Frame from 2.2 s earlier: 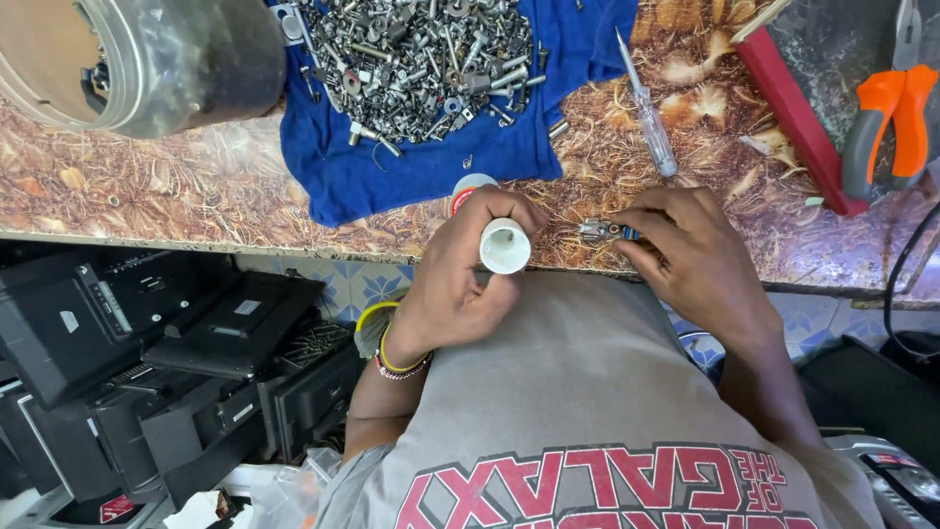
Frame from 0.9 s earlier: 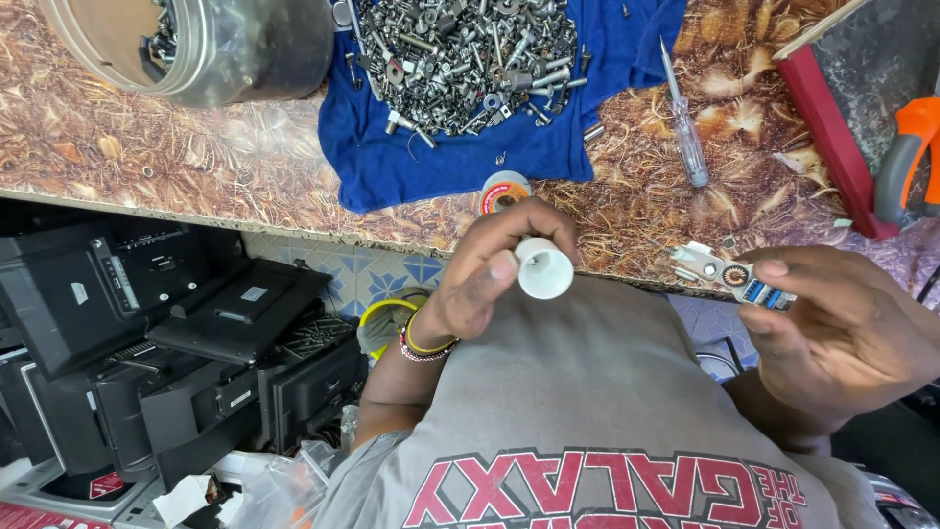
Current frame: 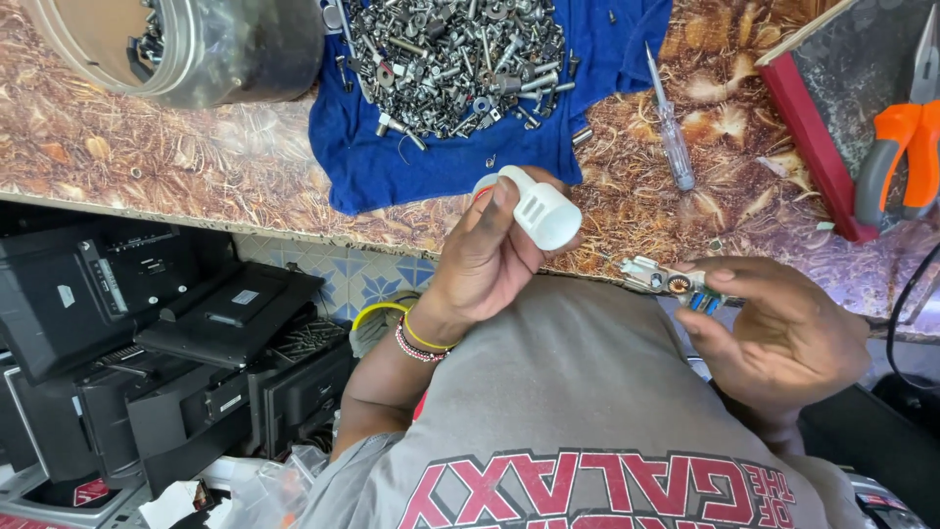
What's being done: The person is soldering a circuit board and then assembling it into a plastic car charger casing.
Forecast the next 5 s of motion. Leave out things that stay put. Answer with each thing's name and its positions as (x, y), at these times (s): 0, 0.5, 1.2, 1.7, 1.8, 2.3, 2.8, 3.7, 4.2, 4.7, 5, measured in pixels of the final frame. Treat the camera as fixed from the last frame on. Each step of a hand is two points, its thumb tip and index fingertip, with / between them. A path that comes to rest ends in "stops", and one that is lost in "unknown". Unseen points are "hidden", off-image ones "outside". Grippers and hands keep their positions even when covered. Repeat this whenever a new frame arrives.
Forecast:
white plastic car charger casing: (536, 209) (537, 205) (553, 213) (567, 206) (567, 203) (567, 200) (569, 199) (566, 208) (579, 231) (580, 227) (583, 218)
small circuit board with USB ports: (674, 284) (674, 280) (654, 277) (620, 251) (613, 244) (609, 238) (606, 237) (622, 233) (637, 265) (639, 257) (641, 244)
left hand: (506, 187)/(554, 191) (500, 175)/(564, 180) (522, 202)/(550, 172) (533, 183)/(569, 173) (533, 182)/(569, 171) (536, 181)/(576, 176) (537, 179)/(578, 180) (552, 201)/(576, 184) (578, 269)/(598, 203) (582, 261)/(604, 199) (587, 249)/(596, 191)
right hand: (675, 306)/(720, 274) (676, 316)/(729, 264) (654, 315)/(717, 264) (603, 294)/(640, 238) (577, 278)/(638, 226) (572, 272)/(630, 222) (574, 266)/(627, 219) (627, 253)/(653, 221) (638, 278)/(672, 246) (646, 269)/(666, 237) (641, 257)/(667, 221)

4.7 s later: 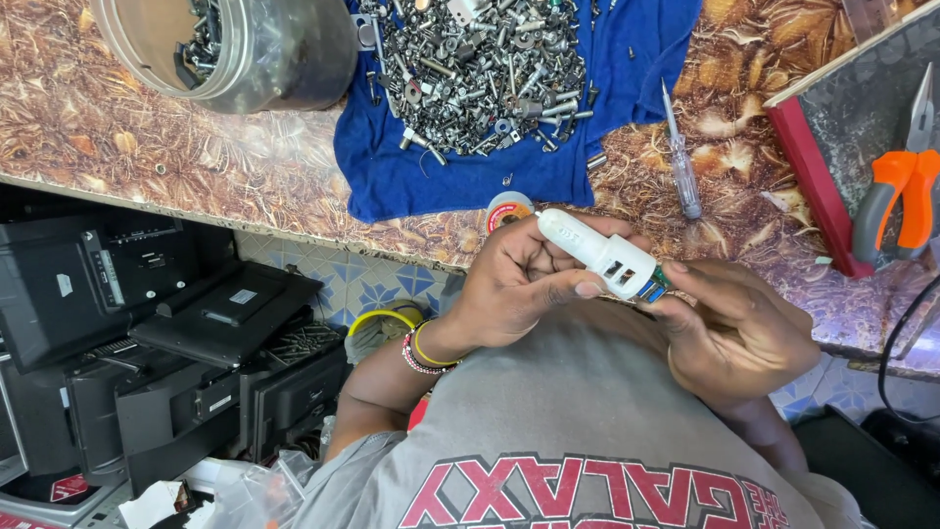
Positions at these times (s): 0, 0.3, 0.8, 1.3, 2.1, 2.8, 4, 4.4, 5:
white plastic car charger casing: (599, 254) (601, 245) (599, 230) (594, 216) (592, 229) (599, 222) (596, 223) (598, 225) (599, 244)
small circuit board with USB ports: (652, 285) (654, 273) (645, 266) (664, 249) (665, 305) (644, 273) (629, 259) (634, 263) (644, 284)
left hand: (601, 287)/(622, 229) (604, 275)/(614, 221) (591, 251)/(615, 207) (587, 236)/(607, 190) (565, 210)/(617, 206) (576, 209)/(624, 203) (576, 214)/(618, 206) (576, 216)/(621, 207) (582, 255)/(613, 219)
right hand: (659, 297)/(678, 267) (654, 285)/(679, 253) (630, 294)/(673, 247) (674, 271)/(694, 237) (675, 365)/(723, 306) (629, 304)/(677, 267) (615, 281)/(650, 246) (643, 283)/(670, 246) (652, 304)/(656, 279)

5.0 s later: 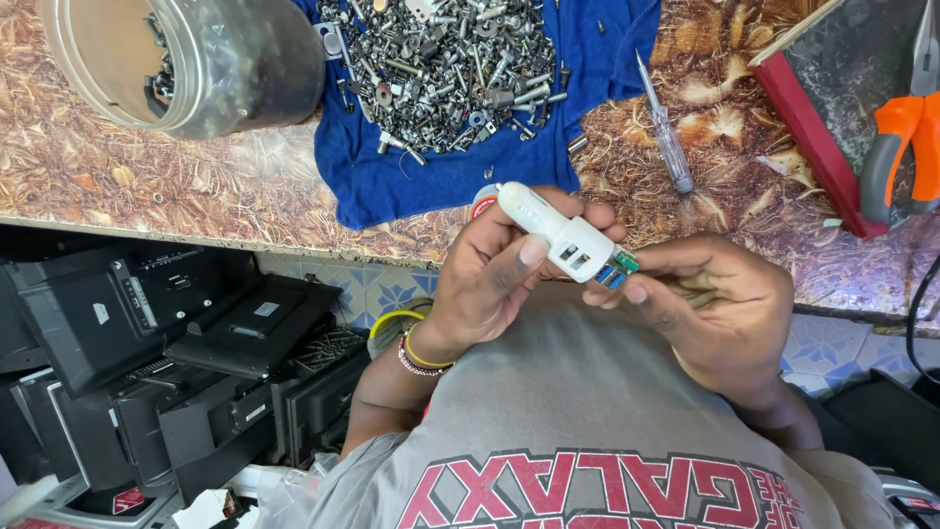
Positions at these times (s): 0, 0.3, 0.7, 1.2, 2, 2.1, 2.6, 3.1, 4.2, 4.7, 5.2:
white plastic car charger casing: (558, 234) (560, 240) (564, 236) (569, 238) (576, 238) (578, 237) (582, 229) (569, 210) (592, 257) stops
left hand: (539, 247)/(573, 206) (544, 257)/(570, 215) (546, 249)/(573, 216) (553, 249)/(582, 220) (560, 254)/(595, 219) (561, 252)/(596, 213) (567, 236)/(600, 204) (546, 217)/(585, 181) (579, 263)/(621, 240) (585, 269)/(623, 242) (588, 271)/(628, 233)
right hand: (624, 289)/(629, 263) (633, 284)/(636, 261) (630, 284)/(632, 264) (622, 285)/(627, 264) (616, 263)/(623, 250) (616, 262)/(625, 247) (634, 264)/(629, 235) (683, 287)/(619, 237) (612, 301)/(633, 255) (611, 290)/(633, 254) (617, 284)/(633, 257)

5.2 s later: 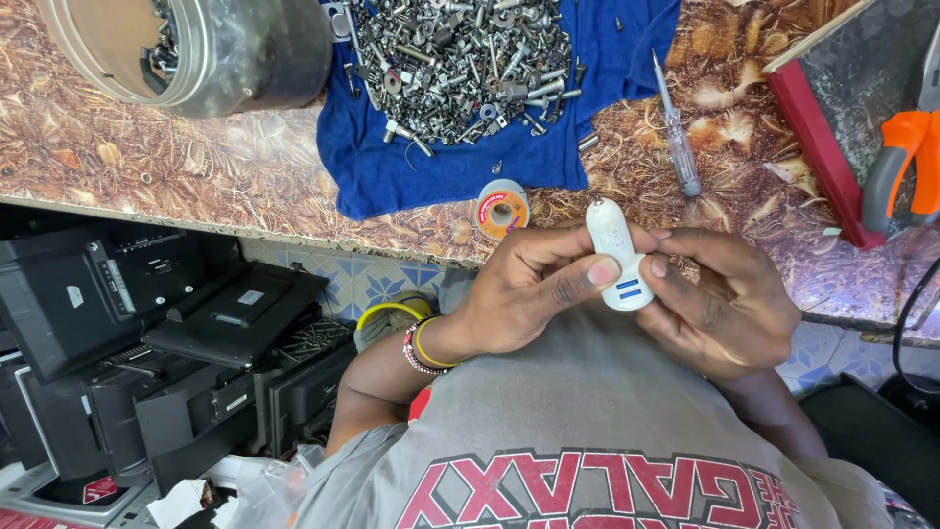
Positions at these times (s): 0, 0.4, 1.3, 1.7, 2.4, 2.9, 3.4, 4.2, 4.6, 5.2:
white plastic car charger casing: (617, 257) (620, 255) (615, 256) (611, 260) (622, 254) (623, 262) (638, 263) (677, 246) (668, 247) (581, 243)
small circuit board with USB ports: hidden hidden (628, 279) (631, 279) (637, 280) (633, 275) (660, 287) hidden hidden hidden
left hand: (610, 274)/(650, 236) (607, 262)/(647, 232) (598, 225)/(615, 258) (595, 239)/(629, 250) (597, 229)/(637, 226) (596, 227)/(604, 265) (578, 235)/(605, 209) (579, 259)/(617, 232) (571, 249)/(615, 218) (557, 187)/(599, 218)
right hand: (632, 287)/(652, 261) (654, 305)/(655, 254) (629, 293)/(620, 233) (630, 303)/(620, 250) (637, 285)/(630, 231) (609, 304)/(638, 229) (636, 311)/(657, 232) (724, 266)/(671, 217) (710, 281)/(681, 219) (596, 285)/(574, 226)

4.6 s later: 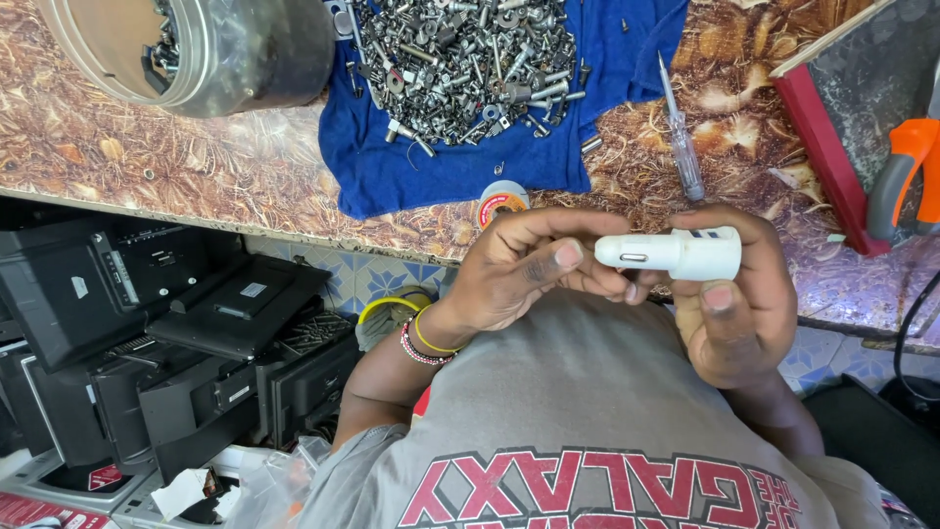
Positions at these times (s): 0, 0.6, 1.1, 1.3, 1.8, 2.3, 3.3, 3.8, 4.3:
white plastic car charger casing: (674, 253) (586, 247) (597, 274) (591, 274) (616, 297) (685, 281) (644, 299) (637, 289) (636, 320)
left hand: (576, 254)/(621, 223) (564, 190)/(605, 222) (582, 232)/(626, 262) (567, 228)/(619, 260) (581, 310)/(629, 275) (622, 300)/(665, 250) (602, 286)/(646, 279) (598, 282)/(642, 267) (594, 305)/(651, 302)
right hand: (717, 289)/(688, 224) (600, 290)/(579, 230) (613, 311)/(600, 289) (608, 297)/(598, 284) (626, 363)/(634, 309) (728, 314)/(720, 248) (634, 340)/(658, 296) (626, 309)/(647, 310) (628, 358)/(665, 328)

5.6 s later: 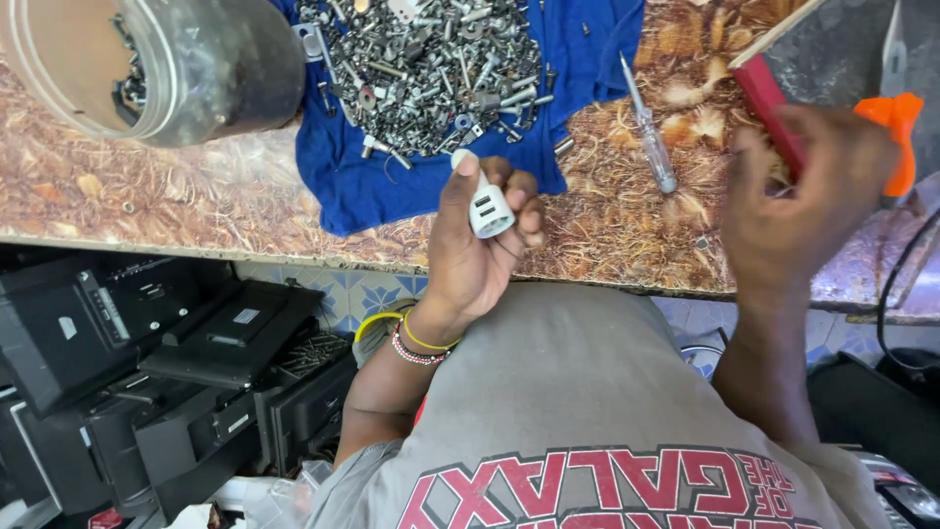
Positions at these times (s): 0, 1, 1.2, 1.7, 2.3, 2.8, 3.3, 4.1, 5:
white plastic car charger casing: (485, 201) (506, 131) (511, 130) (513, 115) (491, 126) (484, 128) (469, 120) (489, 129) (529, 167)
small circuit board with USB ports: (495, 226) hidden hidden hidden hidden hidden hidden (516, 173) hidden
orange and grey needle-nose pliers: (889, 118) (581, 248) (580, 246) (582, 240) (567, 245) (565, 247) (565, 258) (858, 124) (837, 141)
left hand: (467, 162)/(496, 189) (483, 72)/(523, 117) (493, 72)/(530, 118) (535, 81)/(562, 132) (478, 69)/(526, 139) (467, 76)/(514, 142) (450, 73)/(496, 133) (477, 88)/(515, 129) (503, 126)/(555, 159)
right hand: (746, 125)/(777, 113) (571, 272)/(548, 271) (570, 267)/(555, 272) (570, 259)/(575, 279) (554, 262)/(566, 284) (552, 265)/(571, 277) (552, 275)/(565, 298) (837, 106)/(810, 187) (639, 154)/(657, 132)

